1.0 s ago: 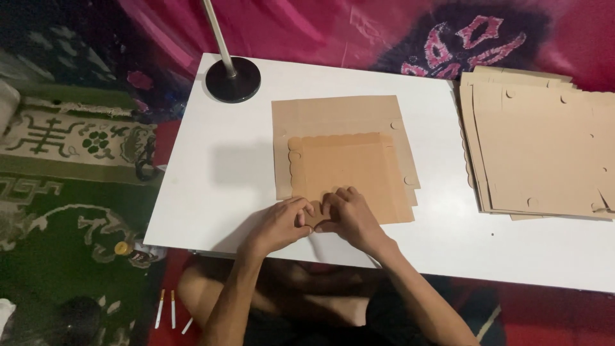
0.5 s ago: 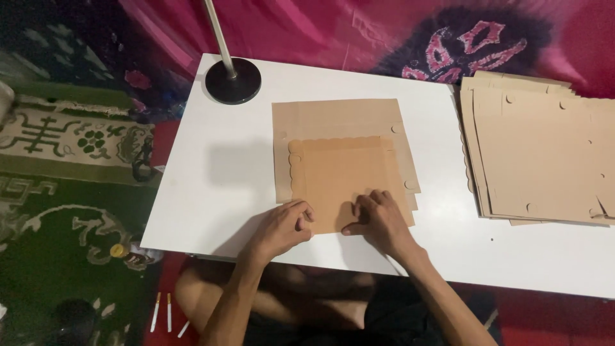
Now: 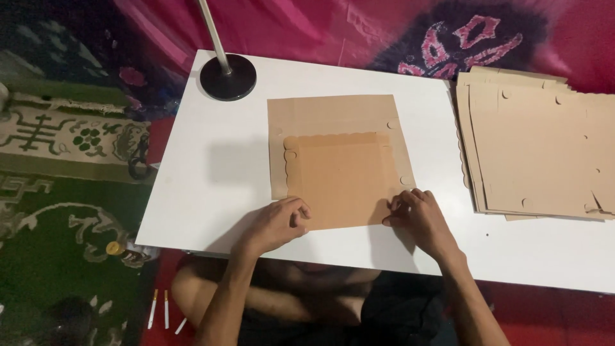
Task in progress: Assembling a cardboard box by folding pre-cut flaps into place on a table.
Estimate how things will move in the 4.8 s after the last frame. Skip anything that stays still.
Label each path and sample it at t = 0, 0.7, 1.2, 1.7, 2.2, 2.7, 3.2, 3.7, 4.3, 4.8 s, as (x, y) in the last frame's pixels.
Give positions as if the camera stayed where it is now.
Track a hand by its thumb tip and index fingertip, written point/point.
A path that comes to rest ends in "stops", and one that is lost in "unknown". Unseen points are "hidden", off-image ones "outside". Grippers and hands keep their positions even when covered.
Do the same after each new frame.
right hand: (385, 221)/(391, 211) (323, 234)/(337, 213) (392, 222)/(404, 212) (315, 232)/(324, 218) (373, 227)/(389, 215) (352, 230)/(360, 217) (313, 231)/(322, 216) (363, 229)/(378, 215) (385, 222)/(388, 213) (315, 230)/(319, 212)

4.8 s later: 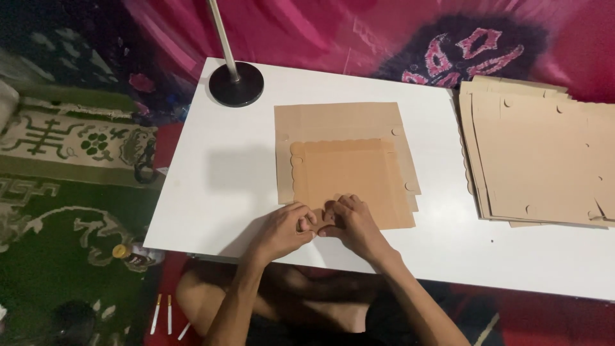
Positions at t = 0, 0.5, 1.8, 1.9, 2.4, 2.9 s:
right hand: (320, 234)/(324, 216) (378, 231)/(390, 220) (389, 230)/(404, 220) (395, 229)/(410, 221) (333, 235)/(341, 223) (326, 236)/(342, 222)

